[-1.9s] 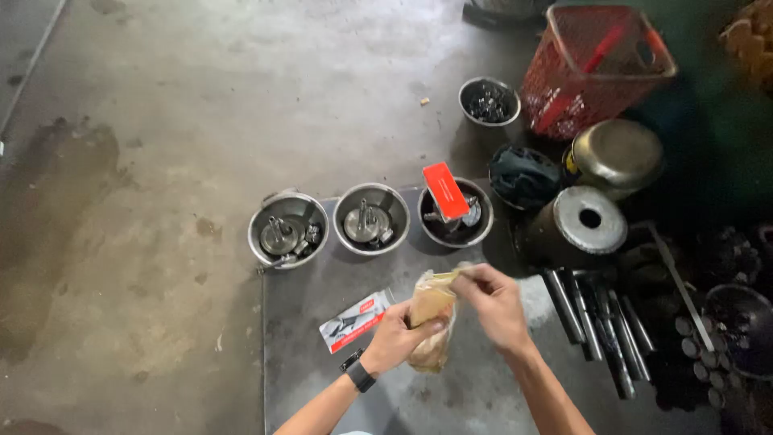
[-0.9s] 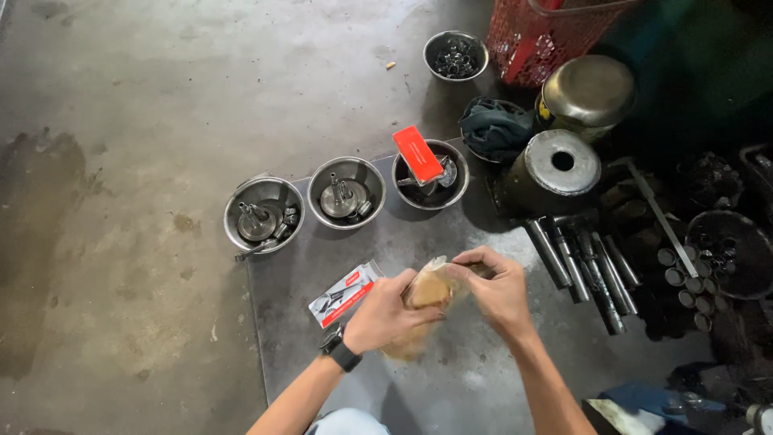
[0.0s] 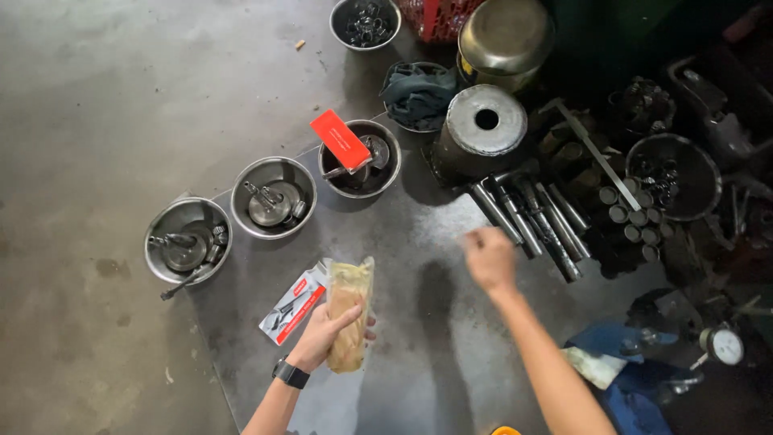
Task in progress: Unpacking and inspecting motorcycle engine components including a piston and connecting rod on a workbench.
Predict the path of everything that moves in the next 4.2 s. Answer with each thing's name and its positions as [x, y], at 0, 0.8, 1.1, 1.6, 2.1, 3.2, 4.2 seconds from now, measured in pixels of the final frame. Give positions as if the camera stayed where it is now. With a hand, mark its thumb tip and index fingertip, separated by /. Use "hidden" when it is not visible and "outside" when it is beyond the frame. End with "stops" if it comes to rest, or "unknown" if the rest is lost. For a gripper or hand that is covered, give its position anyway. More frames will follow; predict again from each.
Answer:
yellowish plastic bag: [348, 314] [371, 330] [367, 333] [365, 333] [373, 337] [359, 305] [358, 293]
brown wrapping paper: [347, 319] hidden hidden [364, 339] [371, 345] [360, 308] hidden
metal pliers: hidden hidden [549, 216] [514, 278] [391, 297] [432, 272] [441, 273]
left hand: [360, 310]/[367, 307] [360, 344]/[354, 334] [356, 347]/[349, 337] [371, 325]/[377, 318] [378, 330]/[375, 338] [364, 317]/[362, 304] [355, 298]/[353, 289]
right hand: [468, 236]/[470, 237] [520, 222]/[535, 223] [555, 241]/[558, 235] [513, 293]/[492, 268] [398, 302]/[401, 288] [435, 288]/[445, 265] [357, 313]/[354, 305]

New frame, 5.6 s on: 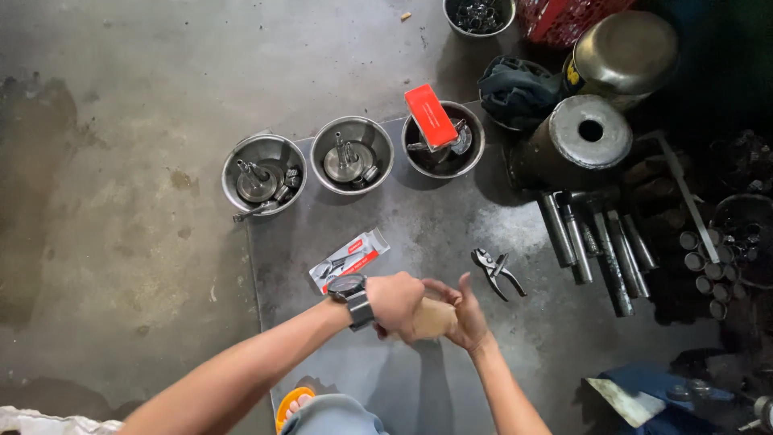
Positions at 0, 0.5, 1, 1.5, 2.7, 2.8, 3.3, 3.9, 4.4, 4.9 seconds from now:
yellowish plastic bag: [420, 320] [452, 243] [410, 240] [400, 238] stops
brown wrapping paper: [432, 319] [453, 313] [470, 263] [396, 268] [423, 278] [423, 277] [391, 266] [447, 308] [436, 264] [441, 272]
small clear plastic bag: hidden hidden hidden hidden hidden hidden hidden hidden [409, 272] [401, 296]
shiny steel crank pin: hidden hidden hidden hidden hidden hidden hidden hidden [413, 286] [399, 297]
left hand: [415, 346]/[407, 330] [413, 266]/[412, 256] [427, 264]/[414, 247] [387, 229]/[410, 236] [401, 253]/[424, 251] [414, 260]/[423, 255] [391, 257]/[406, 247] [438, 302]/[433, 275] [403, 265]/[417, 261] [410, 271]/[414, 254]
right hand: [468, 275]/[422, 284] [473, 308]/[447, 301] [489, 267]/[474, 255] [416, 285]/[431, 258] [447, 278]/[443, 277] [444, 280]/[438, 279] [498, 260]/[500, 262] [463, 260]/[462, 261] [461, 283]/[459, 271] [492, 282]/[486, 270]

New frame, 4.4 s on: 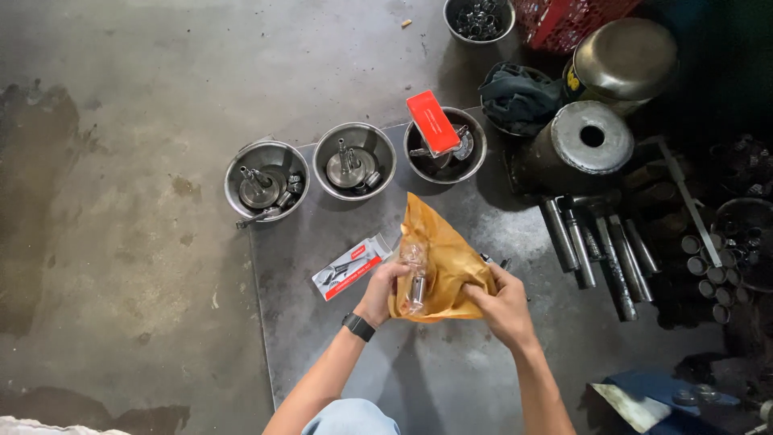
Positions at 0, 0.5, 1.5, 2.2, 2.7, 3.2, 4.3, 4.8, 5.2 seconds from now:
brown wrapping paper: [442, 268] [446, 275] [448, 277] [445, 291] stops
small clear plastic bag: [413, 275] [405, 299] hidden hidden [406, 295] [406, 275] [435, 275] [430, 279] [433, 284]
steel connecting rod: hidden [408, 281] [441, 282] [453, 281] [446, 294] stops
shiny steel crank pin: [417, 289] [404, 300] hidden hidden [406, 303] [413, 282] [441, 274] [427, 281] [424, 287]
copper needle bearing: hidden [408, 258] [442, 255] [452, 269] stops
left hand: [407, 268]/[421, 264] [414, 274]/[418, 257] [407, 277]/[413, 263] [419, 283]/[417, 271] [405, 283]/[406, 279] [391, 252]/[406, 255] [422, 301]/[423, 265] [433, 299]/[438, 269] [438, 302]/[436, 279]
right hand: [466, 286]/[464, 274] [496, 285]/[490, 273] [441, 283]/[441, 264] [448, 287]/[450, 272] [417, 294]/[424, 281] [413, 294]/[409, 264] [437, 290]/[450, 253] [447, 280]/[447, 263] [459, 275]/[461, 262]

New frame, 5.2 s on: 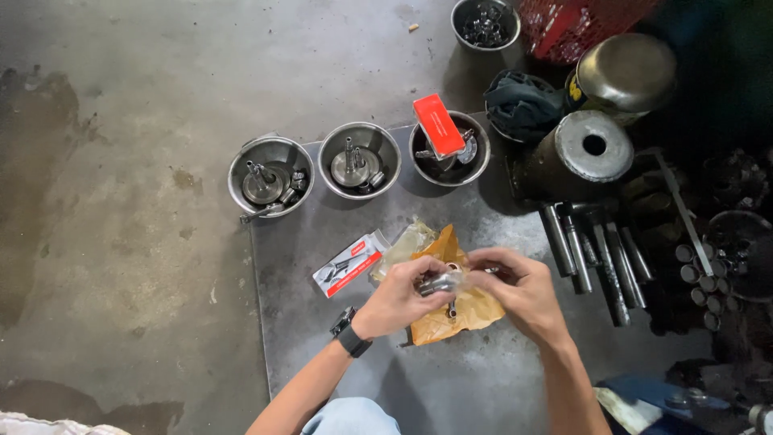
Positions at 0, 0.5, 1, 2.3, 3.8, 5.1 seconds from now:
metal pliers: [508, 274] [508, 274] [508, 274] [508, 274] [488, 280] [457, 299]
small clear plastic bag: [444, 282] [448, 286] [440, 279] [423, 250] [414, 294] [408, 307]
shiny steel crank pin: [436, 284] [440, 293] [432, 285] [424, 257] [411, 296] [416, 303]
left hand: [451, 299]/[448, 276] [454, 304]/[448, 283] [434, 258]/[451, 266] [400, 238]/[413, 230] [417, 307]/[421, 312] [406, 309]/[408, 299]
right hand: [471, 274]/[472, 261] [461, 270]/[457, 281] [467, 280]/[465, 270] [448, 291]/[444, 280] [489, 268]/[489, 266] [437, 307]/[443, 296]

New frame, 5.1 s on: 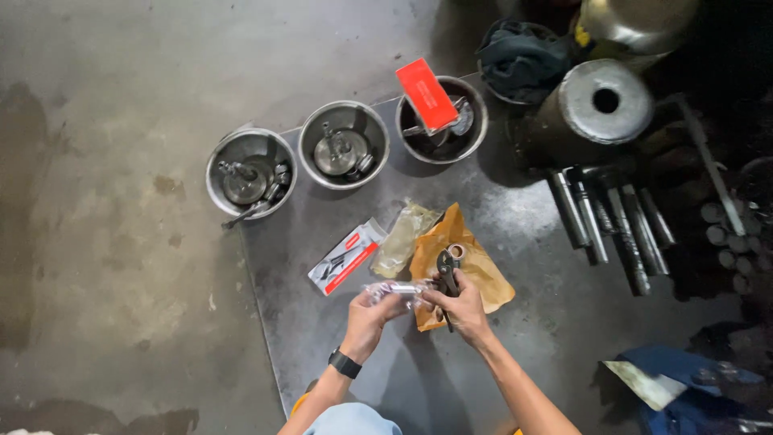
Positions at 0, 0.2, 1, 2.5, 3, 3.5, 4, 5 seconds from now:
metal pliers: [448, 280] [464, 274] [379, 284] [538, 289] stops
small clear plastic bag: [396, 294] [425, 315] [379, 311] [390, 302] [372, 292] [410, 299] [433, 281] [383, 345]
steel connecting rod: [457, 266] [457, 266] [457, 266] [457, 266] [457, 266] [457, 266] [453, 265] [392, 286]
shiny steel crank pin: [405, 289] [430, 304] hidden [405, 290] [388, 265] [422, 281] [434, 279] [470, 273]
left hand: [393, 296]/[396, 284] [409, 304]/[417, 304] [386, 303]/[382, 316] [405, 293]/[405, 262] [374, 230]/[386, 234] [412, 296]/[417, 269] [422, 286]/[424, 273] [368, 248]/[396, 226]
right hand: [427, 292]/[433, 278] [444, 292]/[450, 280] [391, 296]/[395, 288] [419, 267]/[420, 262] [392, 325]/[389, 319] [449, 257]/[422, 265] [446, 266]/[458, 261] [438, 273]/[445, 260]

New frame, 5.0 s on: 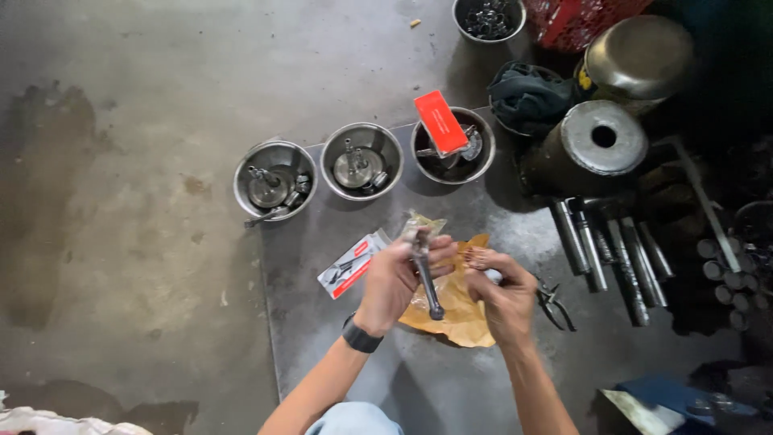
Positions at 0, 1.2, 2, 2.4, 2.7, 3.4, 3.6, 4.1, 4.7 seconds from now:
steel connecting rod: [426, 275] [392, 270] [410, 300] [412, 292] [414, 294] [429, 290] [437, 282] [441, 284] [453, 282]
shiny steel crank pin: [492, 277] [457, 273] [501, 279] [504, 295] [471, 295] [466, 282] [458, 286] [459, 290] [477, 276]
copper needle bearing: [473, 257] hidden [435, 281] [441, 289] [444, 291] [455, 277] [448, 281] [449, 286] [467, 270]
left hand: [405, 245]/[430, 228] [375, 241]/[386, 220] [440, 303]/[443, 269] [448, 317]/[447, 279] [452, 316]/[448, 279] [425, 265]/[441, 244] [433, 273]/[446, 249] [439, 283]/[447, 257] [458, 293]/[458, 266]
right hand: [463, 276]/[470, 264] [449, 297]/[444, 286] [490, 285]/[491, 262] [522, 307]/[500, 286] [471, 312]/[475, 281] [461, 294]/[465, 270] [454, 298]/[459, 275] [450, 300]/[456, 280] [477, 282]/[480, 267]

